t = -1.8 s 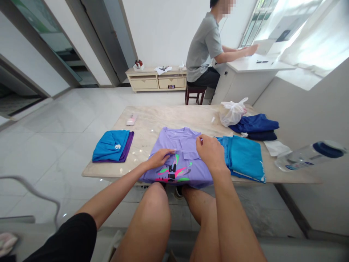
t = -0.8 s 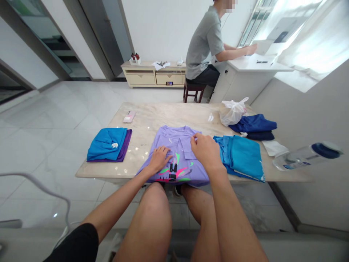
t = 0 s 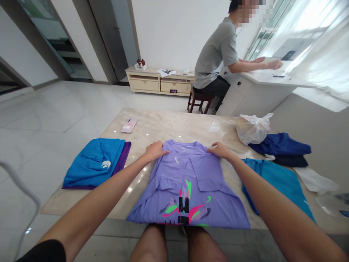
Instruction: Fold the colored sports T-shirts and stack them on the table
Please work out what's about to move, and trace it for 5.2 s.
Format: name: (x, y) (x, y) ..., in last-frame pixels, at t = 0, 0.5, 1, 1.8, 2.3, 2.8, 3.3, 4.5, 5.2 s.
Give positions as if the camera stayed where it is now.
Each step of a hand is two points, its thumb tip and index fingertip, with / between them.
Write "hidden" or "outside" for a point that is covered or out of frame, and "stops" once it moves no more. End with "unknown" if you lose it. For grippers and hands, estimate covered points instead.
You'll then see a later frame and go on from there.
lavender T-shirt: (187, 186) (183, 168) (183, 197) (181, 164) (180, 175) (180, 252) stops
left hand: (168, 151)/(162, 149) (162, 118)/(160, 119) (135, 201)/(142, 200) (160, 159)/(160, 148) (166, 180)/(169, 174) outside outside outside outside
right hand: (207, 149)/(212, 147) (212, 120)/(212, 120) (231, 219)/(226, 219) (204, 165)/(207, 155) (208, 188)/(206, 190) outside outside outside (204, 176)/(203, 178)

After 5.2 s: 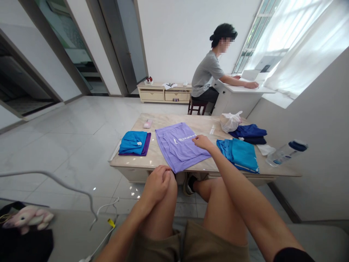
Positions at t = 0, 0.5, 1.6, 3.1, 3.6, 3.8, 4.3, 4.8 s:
lavender T-shirt: (180, 146) (184, 143) (185, 143) (170, 140) (169, 141) (173, 144) (170, 140) (173, 144)
left hand: (168, 172)/(172, 172) (188, 174)/(190, 176) (172, 169)/(179, 161) (162, 156)/(162, 150) (157, 156)/(159, 153) (151, 153)/(154, 151) (150, 154)/(152, 153) (150, 154)/(152, 154)
right hand: (194, 141)/(195, 144) (205, 150)/(207, 148) (207, 154)/(209, 150) (193, 145)/(197, 142) (190, 142)/(191, 144) (196, 140)/(196, 142) (176, 147)/(175, 144) (183, 146)/(186, 147)

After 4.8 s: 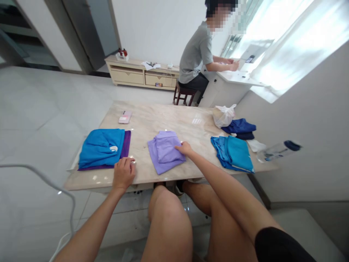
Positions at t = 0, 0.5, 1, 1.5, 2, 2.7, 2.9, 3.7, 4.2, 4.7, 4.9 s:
lavender T-shirt: (166, 151) (214, 132) (241, 151) (248, 157) stops
bright blue T-shirt with chest logos: (102, 148) (102, 148) (102, 148) (102, 148) (102, 148) (115, 146) (141, 132) (195, 137) (191, 148) (185, 154) (191, 152)
left hand: (133, 164)/(136, 162) (134, 162)/(135, 161) (136, 164)/(136, 162) (127, 164)/(128, 152) (104, 173)/(104, 163) (104, 149)/(101, 148) (131, 124)/(129, 123) (185, 131)/(185, 131) (188, 141)/(186, 143) unknown
right hand: (175, 147)/(178, 148) (219, 126)/(218, 124) (225, 157)/(228, 149) (175, 152)/(175, 139) (156, 175)/(155, 169) (174, 170)/(171, 163) (180, 162)/(178, 152) (198, 136)/(191, 131) (196, 142)/(190, 139) (204, 145)/(200, 145) (219, 132)/(215, 130)

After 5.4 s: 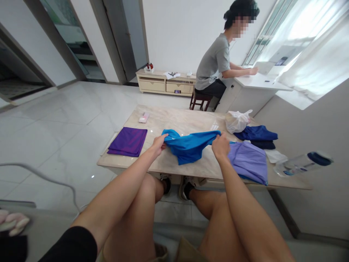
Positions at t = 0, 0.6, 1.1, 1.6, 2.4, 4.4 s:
bright blue T-shirt with chest logos: (189, 146) (189, 146) (184, 142) (190, 147) (186, 147) (199, 156)
left hand: (169, 136)/(165, 139) (190, 136)/(188, 136) (167, 123)/(166, 125) (157, 128)/(153, 121) (185, 130)/(183, 131) (179, 159)/(177, 152)
right hand: (216, 138)/(216, 138) (198, 128)/(196, 124) (200, 142)/(197, 142) (219, 130)/(216, 134) (185, 156)/(187, 150) (204, 144)/(207, 147)

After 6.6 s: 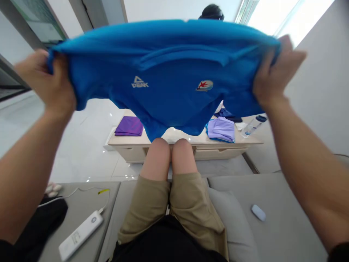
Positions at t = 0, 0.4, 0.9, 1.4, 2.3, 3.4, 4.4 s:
bright blue T-shirt with chest logos: (172, 80) (173, 98) (171, 122) (168, 118) (173, 124) (172, 123) (172, 127)
right hand: (257, 57)/(250, 61) (254, 65)/(250, 68) (227, 110)/(226, 110) (205, 102)/(208, 104) (184, 113)/(189, 110) (188, 136)/(188, 133) (188, 140)/(188, 138)

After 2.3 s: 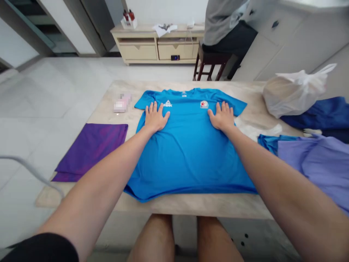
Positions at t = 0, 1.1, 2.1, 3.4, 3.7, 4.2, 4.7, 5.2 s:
bright blue T-shirt with chest logos: (187, 142) (190, 195) (187, 194) (177, 179) (172, 177) (168, 176) (172, 175) (172, 175)
left hand: (169, 112)/(162, 104) (153, 187)/(155, 170) (155, 197)/(155, 177) (141, 192)/(149, 172) stops
right hand: (210, 110)/(219, 103) (230, 196)/(226, 176) (227, 201)/(223, 186) unknown

